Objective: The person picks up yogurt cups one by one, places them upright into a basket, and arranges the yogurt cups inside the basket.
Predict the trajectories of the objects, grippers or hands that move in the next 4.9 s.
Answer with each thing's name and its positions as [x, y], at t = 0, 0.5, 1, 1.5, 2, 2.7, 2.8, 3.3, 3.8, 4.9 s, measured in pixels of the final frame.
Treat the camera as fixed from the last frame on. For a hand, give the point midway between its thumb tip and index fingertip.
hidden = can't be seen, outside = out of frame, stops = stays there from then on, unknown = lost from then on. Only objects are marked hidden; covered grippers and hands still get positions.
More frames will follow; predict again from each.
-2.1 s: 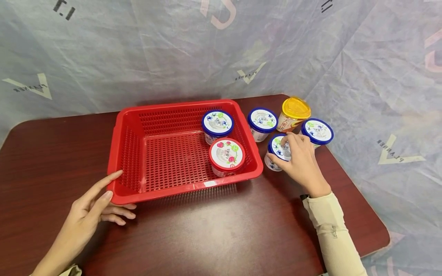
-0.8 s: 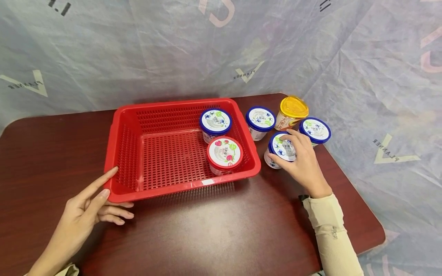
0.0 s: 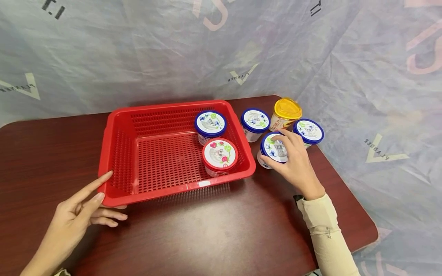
blue-lidded yogurt cup: [274, 150] [275, 146] [270, 143] [269, 134] [269, 132] [263, 132] [262, 132] [257, 130] [245, 125] [223, 119]
right hand: [269, 149] [269, 144] [263, 140] [262, 133] [262, 130] [255, 131] [254, 130] [248, 128] [235, 127] [213, 123]

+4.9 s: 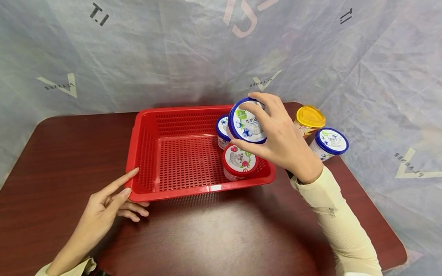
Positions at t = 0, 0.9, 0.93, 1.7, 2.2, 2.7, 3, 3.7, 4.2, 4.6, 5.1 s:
blue-lidded yogurt cup: [248, 123] [237, 122] [236, 123] [225, 123] [220, 121] [215, 121] [214, 120] [209, 118] [205, 119] [198, 122] [197, 123]
right hand: [238, 126] [227, 124] [226, 125] [219, 129] [217, 131] [213, 130] [211, 129] [206, 128] [202, 130] [197, 131] [195, 131]

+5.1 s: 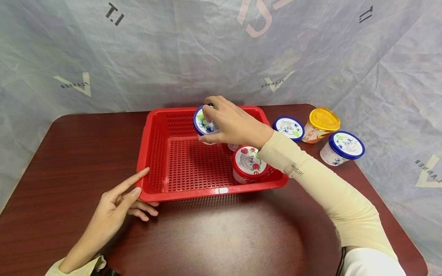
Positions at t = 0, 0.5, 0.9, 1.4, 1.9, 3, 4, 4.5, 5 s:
blue-lidded yogurt cup: [209, 123] [209, 131] [209, 133] [207, 131] [208, 135] stops
right hand: [206, 131] [204, 138] [204, 139] [202, 138] [205, 140] [219, 143] [267, 142] [313, 117] [327, 119]

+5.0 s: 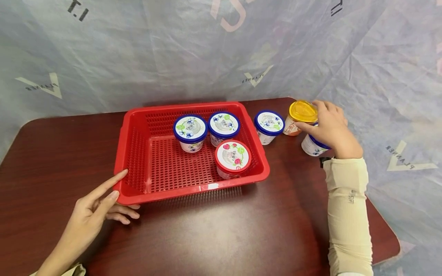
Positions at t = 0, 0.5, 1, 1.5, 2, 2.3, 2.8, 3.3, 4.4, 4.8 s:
blue-lidded yogurt cup: [316, 143] [316, 143] [316, 143] [318, 139] [321, 137] [324, 137] [330, 130] [335, 121] [320, 117] [316, 117]
right hand: [305, 111] [313, 115] [316, 122] [317, 128] [319, 127] [321, 127] [327, 118] [330, 108] [309, 109] [303, 111]

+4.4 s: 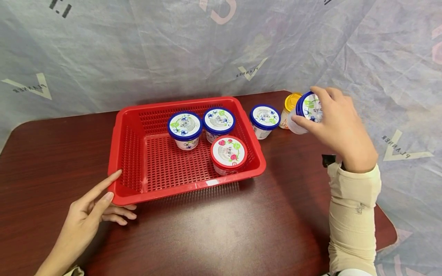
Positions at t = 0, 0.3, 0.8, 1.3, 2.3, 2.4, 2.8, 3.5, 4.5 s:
blue-lidded yogurt cup: [309, 112] [304, 112] [292, 116] [285, 118] [262, 124] [258, 126] [248, 130] [240, 136] [206, 143]
right hand: [304, 102] [298, 105] [285, 110] [277, 113] [253, 124] [251, 125] [242, 131] [232, 137] [198, 147]

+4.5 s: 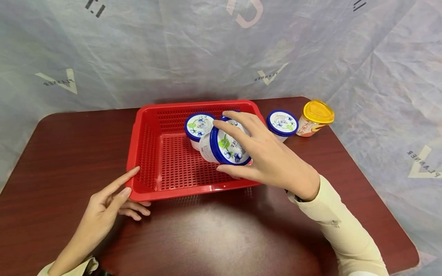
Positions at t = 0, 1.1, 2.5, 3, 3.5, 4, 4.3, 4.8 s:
blue-lidded yogurt cup: [227, 144] [208, 152] [203, 162] stops
right hand: [217, 148] [197, 157] [193, 169] [191, 170] [190, 169] [197, 168] [211, 161] [244, 132]

